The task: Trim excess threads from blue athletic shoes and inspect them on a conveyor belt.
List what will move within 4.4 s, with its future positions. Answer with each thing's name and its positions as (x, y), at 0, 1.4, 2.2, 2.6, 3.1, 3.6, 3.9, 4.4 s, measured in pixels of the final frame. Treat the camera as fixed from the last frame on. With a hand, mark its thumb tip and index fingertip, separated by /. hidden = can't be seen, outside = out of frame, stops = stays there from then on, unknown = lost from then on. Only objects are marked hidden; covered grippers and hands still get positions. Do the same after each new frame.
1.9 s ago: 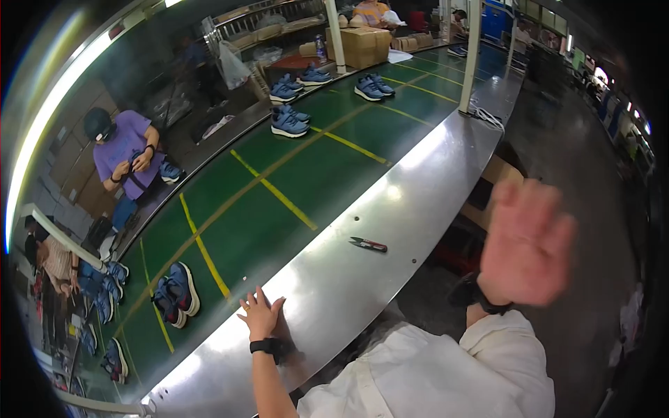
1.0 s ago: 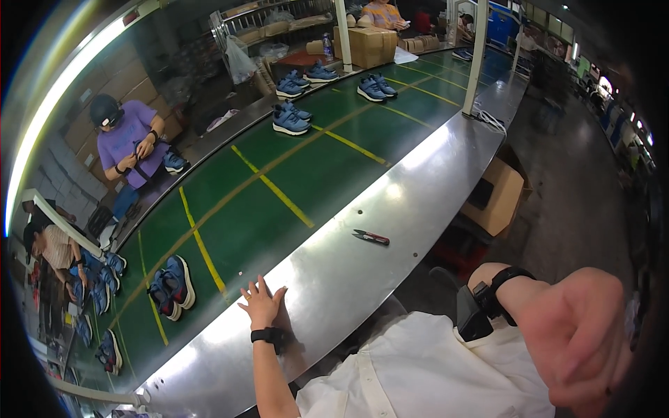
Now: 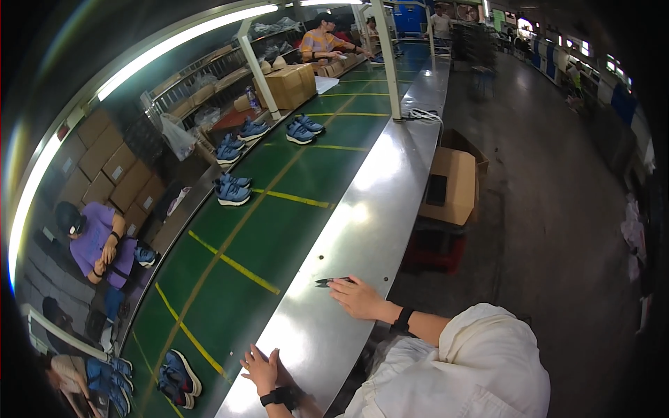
red and black thread snips: (334, 282) (350, 250) stops
blue athletic shoe, left foot: (237, 182) (237, 182) (219, 182) (245, 181) (227, 273) (292, 335) (303, 339) (307, 353)
blue athletic shoe, right foot: (233, 194) (233, 194) (239, 198) (245, 204) (267, 269) (307, 303) (313, 308) (302, 279)
left hand: (277, 352)/(250, 346) (259, 338)/(242, 334) (261, 321)/(233, 313) (260, 319)/(231, 313) (236, 308)/(230, 312) (322, 348)/(296, 341) (311, 347)/(289, 340) (313, 378)/(302, 356)
right hand: (341, 302)/(333, 293) (334, 236)/(327, 234) (230, 185)/(225, 176) (235, 194)/(236, 191) (257, 264)/(253, 264) (347, 332)/(342, 336) (351, 329)/(341, 327) (330, 298)/(322, 298)

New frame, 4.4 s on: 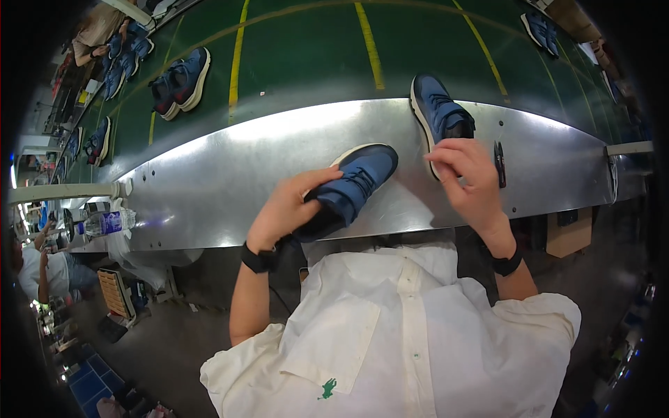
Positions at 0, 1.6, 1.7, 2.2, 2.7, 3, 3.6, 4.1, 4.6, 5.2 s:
red and black thread snips: (500, 164) (500, 164) (500, 164) (500, 164) (501, 161) (515, 167) (396, 189) (381, 188) (379, 188) (413, 175)
blue athletic shoe, left foot: (350, 188) (359, 172) (363, 176) (347, 184) (362, 184) (361, 187) (366, 183) (361, 183) (359, 186) (356, 188)
left hand: (315, 199)/(334, 171) (346, 211)/(337, 190) (355, 218)/(342, 198) (365, 230)/(353, 219) (359, 224)/(346, 209) (362, 223)/(352, 218) (379, 220)/(343, 204) (379, 221)/(345, 205) stops
right hand: (435, 168)/(431, 158) (411, 201)/(402, 191) (410, 198)/(403, 187) (400, 206)/(392, 196) (500, 164)/(508, 156) (515, 169)/(515, 165) (391, 201)/(394, 183) (383, 199)/(386, 184) (385, 201)/(390, 188) (407, 189)/(411, 176)

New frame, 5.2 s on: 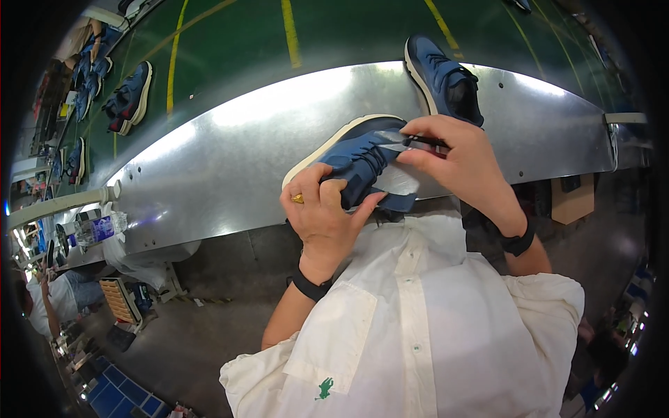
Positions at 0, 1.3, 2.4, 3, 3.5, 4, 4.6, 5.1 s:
red and black thread snips: (416, 143) (365, 157) (471, 109) (467, 104) (473, 141) (452, 135) (449, 135) (502, 88)
blue athletic shoe, left foot: (350, 162) (355, 178) (296, 145) stops
blue athletic shoe, right foot: (444, 84) (444, 84) (444, 84) (444, 84) (423, 117) (430, 120) (430, 117) (441, 122)
left hand: (375, 194)/(344, 182) (372, 222)/(371, 219) unknown
right hand: (409, 159)/(412, 145) (363, 187)/(377, 178) (461, 105)/(454, 110) (462, 101)/(458, 110) (457, 129)/(440, 131) (437, 116)/(433, 118) (444, 115)/(443, 116) (484, 90)/(474, 77)

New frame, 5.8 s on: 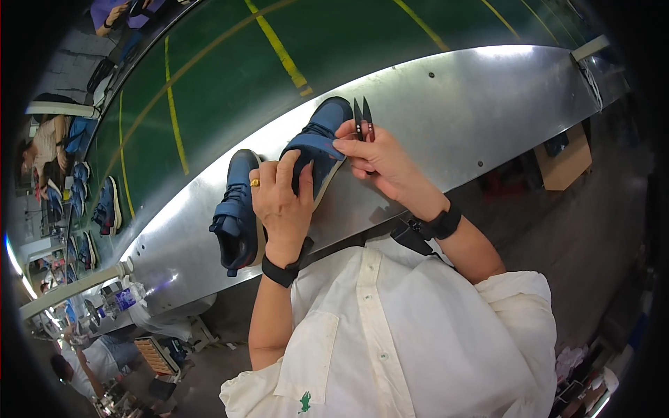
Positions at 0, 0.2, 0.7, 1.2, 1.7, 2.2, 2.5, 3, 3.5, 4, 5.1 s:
red and black thread snips: (364, 121) (364, 121) (357, 154) (375, 138) (375, 161) (390, 155) (390, 156) (376, 140) (331, 133) (401, 137) (413, 133)
blue athletic shoe, left foot: (238, 212) (238, 212) (238, 212) (238, 212) (238, 212) (238, 212) (238, 212) (238, 212) (242, 195) (245, 165) (155, 84)
blue athletic shoe, right foot: (317, 148) (318, 146) (320, 142) (329, 154) (328, 166) (330, 167) (329, 162) (289, 164) (298, 167) (291, 159) (177, 59)
left hand: (307, 168)/(299, 159) (312, 171)/(306, 161) (309, 168)/(302, 158) (343, 196)/(338, 182) (356, 212)/(366, 201) (356, 213)/(368, 202) (356, 208)/(366, 196) (315, 205)/(289, 181) (264, 244)/(261, 229) (312, 217)/(284, 201) (286, 113)/(272, 101)
right hand: (340, 142)/(342, 135) (337, 136)/(340, 130) (328, 163)/(333, 161) (370, 147)/(380, 141) (368, 172)/(380, 158) (373, 165)/(383, 155) (368, 165)/(378, 155) (358, 138)/(356, 141) (310, 135)/(322, 132) (385, 137)/(392, 128) (408, 137)/(416, 132)

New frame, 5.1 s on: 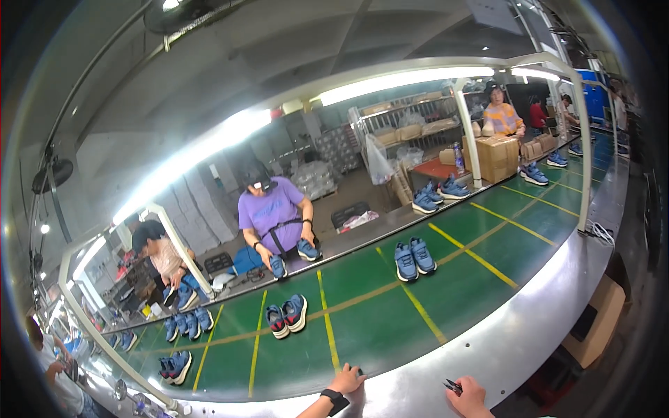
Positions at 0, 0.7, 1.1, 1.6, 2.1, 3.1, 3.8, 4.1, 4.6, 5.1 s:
red and black thread snips: (454, 387) (455, 388) (455, 387) (449, 374) (448, 374) (456, 361) (462, 365) (463, 364) (484, 359) (484, 359)
left hand: (365, 375)/(356, 365) (364, 373)/(357, 371) (372, 372)/(362, 369) (360, 366)/(351, 364) (357, 366)/(348, 362) (353, 365)/(351, 364) (360, 367)/(349, 362) (356, 362)/(347, 359) (354, 363)/(345, 361) (368, 379)/(355, 386)
right hand: (450, 390)/(457, 385) (447, 391)/(453, 387) (451, 388)/(457, 385) (446, 376)/(451, 375) (445, 375)/(451, 375) (450, 363)/(457, 355) (463, 372)/(469, 366) (466, 372)/(471, 364) (509, 381)/(517, 373) outside

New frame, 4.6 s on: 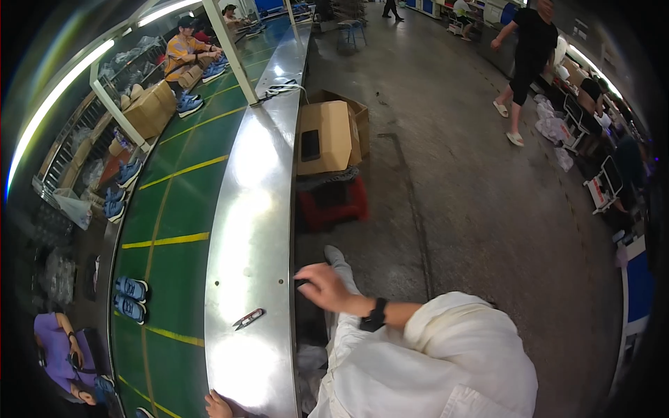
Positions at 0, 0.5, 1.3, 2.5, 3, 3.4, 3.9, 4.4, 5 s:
red and black thread snips: (249, 319) (249, 319) (249, 319) (249, 319) (249, 319) (249, 319) (249, 319) (253, 299) (250, 169)
wooden stool: hidden hidden hidden (391, 336) (412, 301) (393, 279) (375, 269) stops
left hand: (211, 391)/(208, 395) (227, 394)/(232, 405) (246, 394)/(243, 403) (383, 345)/(388, 350) (381, 307)/(398, 311) (372, 284)/(393, 292) (350, 265)/(358, 278) (268, 289)/(261, 302) (266, 175)/(261, 178)
right hand: (303, 288)/(301, 277) (361, 323)/(366, 328) (308, 269)/(315, 270) (328, 261)/(332, 258) (336, 233)/(340, 231) (334, 190)/(336, 188) (335, 163)/(336, 163) (309, 150)/(309, 150) (260, 173)/(268, 186)

